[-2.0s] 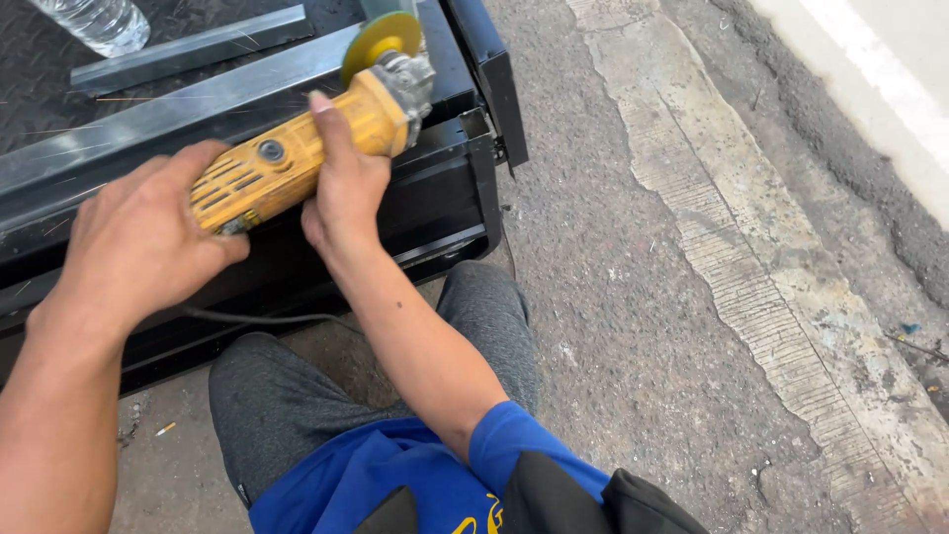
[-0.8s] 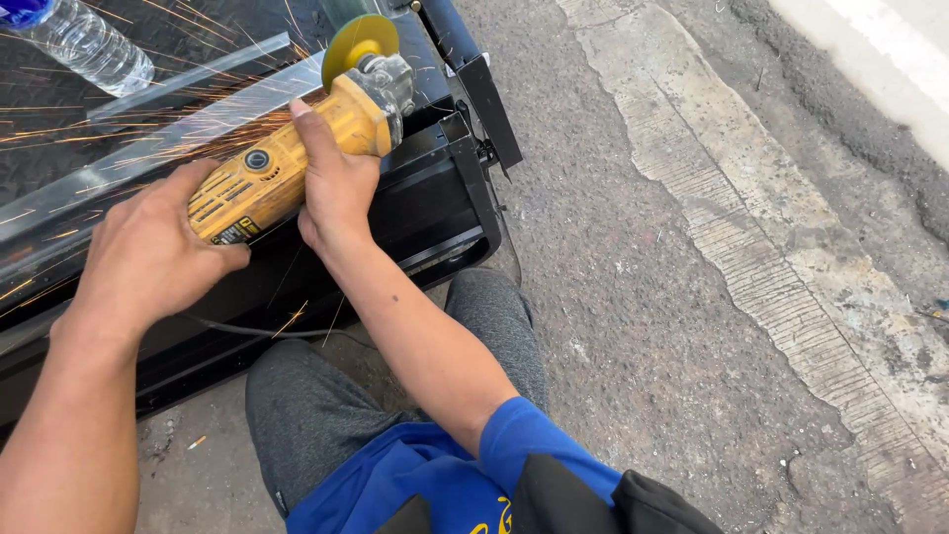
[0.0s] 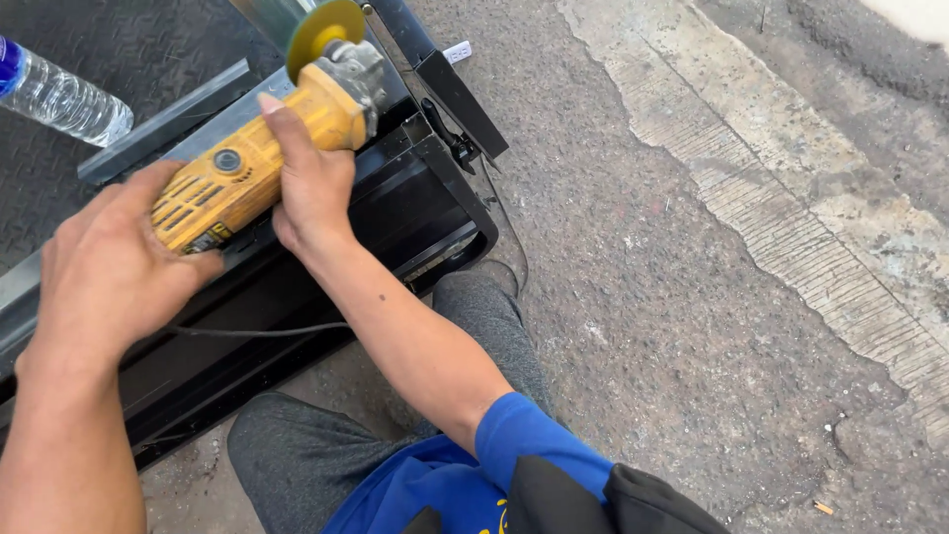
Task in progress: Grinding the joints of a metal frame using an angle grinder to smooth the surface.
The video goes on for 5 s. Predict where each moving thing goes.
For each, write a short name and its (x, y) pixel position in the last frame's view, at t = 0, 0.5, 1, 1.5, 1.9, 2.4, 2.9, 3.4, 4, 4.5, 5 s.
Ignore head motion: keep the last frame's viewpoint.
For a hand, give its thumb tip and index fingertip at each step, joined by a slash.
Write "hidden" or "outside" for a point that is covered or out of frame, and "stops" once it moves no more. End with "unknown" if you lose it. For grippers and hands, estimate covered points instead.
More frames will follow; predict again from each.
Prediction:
yellow angle grinder: (274, 145) (268, 147) (255, 160) (217, 210) (234, 187) (252, 179) (266, 171) (275, 156) (286, 158) (423, 158) (360, 161)
left hand: (214, 264)/(182, 166) (204, 268)/(174, 166) (206, 280)/(176, 186) (179, 329)/(142, 246) (202, 307)/(167, 226) (209, 298)/(174, 213) (223, 292)/(180, 204) (232, 280)/(202, 194) (247, 280)/(207, 187) (465, 305)/(427, 235) (422, 287)/(392, 201)
right hand: (266, 104)/(281, 107) (262, 106)/(282, 107) (243, 116)/(272, 110) (195, 177)/(230, 165) (205, 152)/(238, 147) (237, 142)/(273, 124) (247, 132)/(278, 132) (257, 121)/(284, 117) (269, 125)/(291, 127) (376, 179)/(430, 130) (332, 197)/(364, 103)

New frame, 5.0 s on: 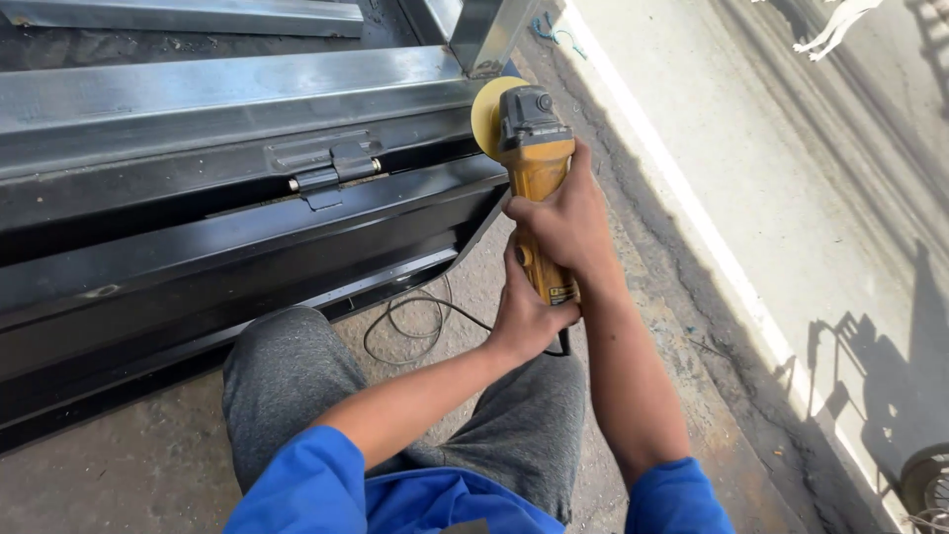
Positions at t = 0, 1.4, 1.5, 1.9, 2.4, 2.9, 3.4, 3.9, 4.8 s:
yellow angle grinder: (540, 185) (521, 180) (519, 180) (516, 178) (520, 175) (533, 173) (523, 169) (543, 168) (455, 155)
left hand: (579, 306)/(525, 225) (547, 298)/(510, 222) (548, 299)/(506, 222) (546, 297)/(506, 218) (548, 294)/(510, 215) (551, 289)/(530, 216) (550, 289)/(523, 213) (542, 292)/(505, 199) (375, 256)/(393, 133)
right hand: (507, 206)/(560, 142) (486, 186)/(534, 147) (486, 186)/(533, 147) (482, 183)/(529, 142) (485, 181)/(534, 138) (496, 183)/(548, 136) (486, 182)/(538, 136) (511, 167)/(562, 138) (475, 124)/(466, 128)

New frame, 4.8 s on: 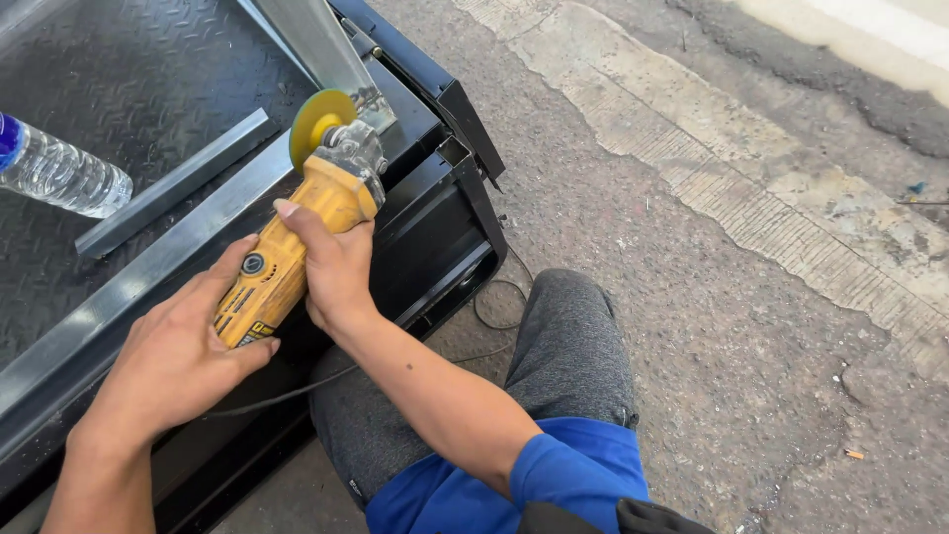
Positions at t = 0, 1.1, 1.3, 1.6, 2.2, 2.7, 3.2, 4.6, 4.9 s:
yellow angle grinder: (307, 228) (345, 196) (349, 191) (344, 196) (354, 186) (354, 205) (339, 219) (348, 204) (349, 201)
left hand: (268, 353)/(251, 239) (306, 324)/(287, 206) (317, 320)/(289, 203) (316, 327)/(282, 214) (328, 315)/(293, 204) (332, 333)/(295, 223) (320, 346)/(271, 243) (327, 328)/(291, 222) (330, 327)/(288, 219)
right hand: (285, 205)/(310, 197) (328, 166)/(345, 165) (331, 161)/(350, 161) (326, 166)/(342, 162) (337, 157)/(358, 157) (337, 175)/(351, 170) (323, 183)/(341, 174) (330, 173)/(347, 169) (331, 170)/(344, 160)

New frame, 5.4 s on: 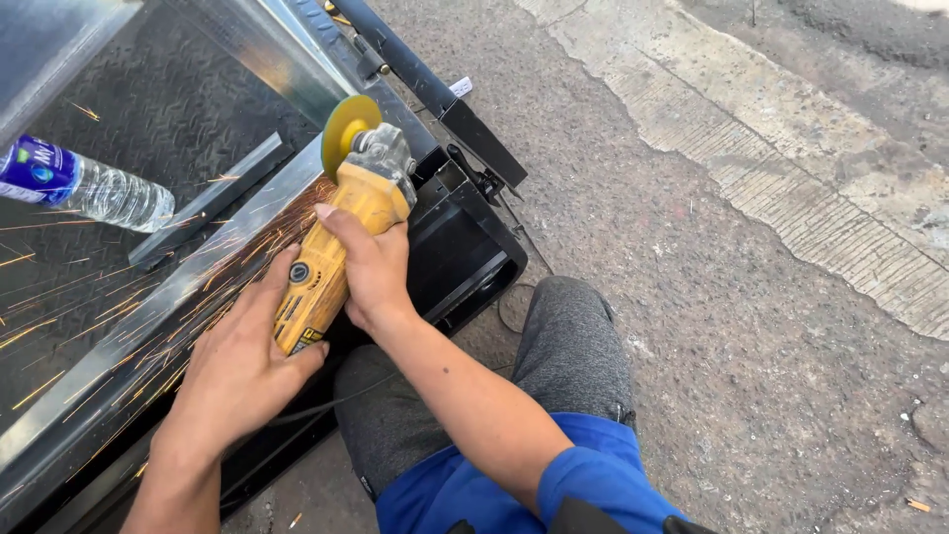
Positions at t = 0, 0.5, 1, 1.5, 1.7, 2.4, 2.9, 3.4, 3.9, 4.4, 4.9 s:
yellow angle grinder: (346, 233) (340, 241) (323, 256) (330, 250) (336, 247) (313, 277) (322, 255) (317, 269) (307, 279) (345, 276) (447, 239)
left hand: (318, 352)/(289, 247) (312, 361)/(289, 255) (306, 375)/(268, 275) (308, 370)/(273, 269) (316, 367)/(280, 265) (296, 397)/(257, 296) (305, 377)/(273, 275) (300, 384)/(269, 283) (295, 397)/(254, 298) (346, 398)/(290, 311) (461, 321)/(436, 239)
right hand: (324, 208)/(346, 201) (319, 217)/(343, 205) (296, 235)/(324, 218) (302, 230)/(328, 216) (306, 228)/(327, 219) (290, 258)/(313, 234) (297, 236)/(328, 222) (293, 248)/(317, 228) (276, 258)/(299, 246) (308, 276)/(361, 235) (408, 269)/(444, 188)

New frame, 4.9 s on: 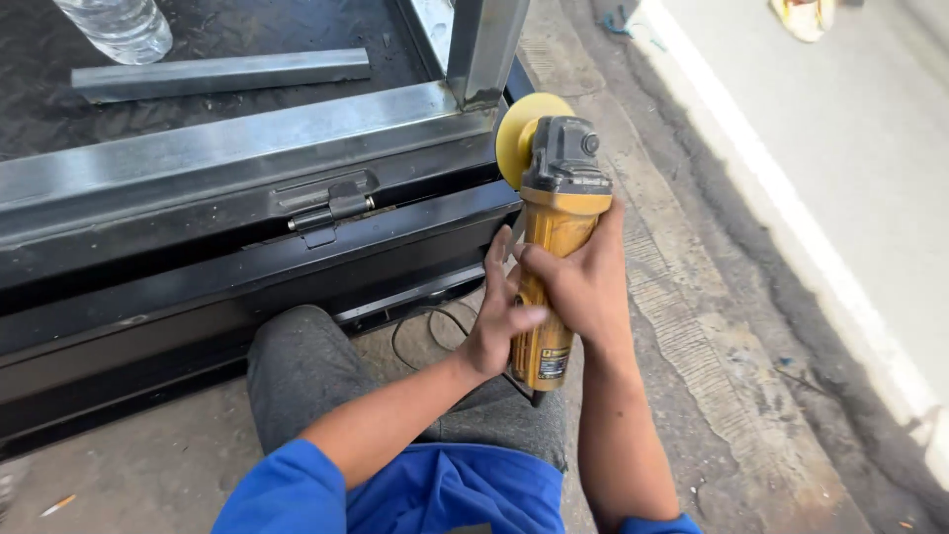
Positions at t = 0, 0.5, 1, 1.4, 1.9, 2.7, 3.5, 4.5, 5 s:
yellow angle grinder: (556, 237) (501, 233) (496, 230) (488, 225) (490, 226) (485, 227) stops
left hand: (541, 313)/(509, 231) (471, 219)/(523, 201) (494, 236)/(508, 209) (478, 223)/(496, 190) (475, 223)/(493, 191) (477, 230)/(494, 199) (474, 226)/(495, 195) (466, 228)/(491, 201) (464, 225)/(495, 206)
right hand: (524, 249)/(584, 195) (475, 235)/(536, 184) (458, 217)/(516, 179) (461, 216)/(516, 179) (461, 219)/(516, 180) (447, 215)/(507, 171) stops

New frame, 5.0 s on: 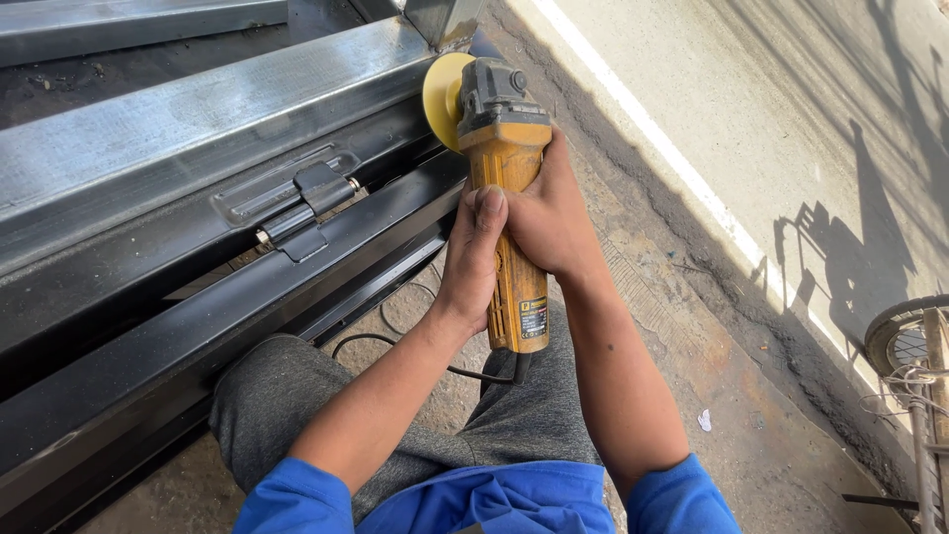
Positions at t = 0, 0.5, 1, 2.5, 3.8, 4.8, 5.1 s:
yellow angle grinder: (509, 190) (510, 189) (513, 184) (516, 179) (519, 179) (525, 175) (527, 173)
left hand: (506, 187)/(509, 162) (507, 193)/(507, 169) (512, 187)/(506, 159) (522, 178)/(517, 152) (517, 179)/(521, 165) (526, 169)/(527, 154) (529, 163)/(529, 142)
right hand: (482, 188)/(517, 126) (480, 186)/(518, 122) (483, 182)/(522, 122) (489, 172)/(529, 124) (490, 173)/(529, 120) (496, 165)/(534, 116) (496, 164)/(537, 113)

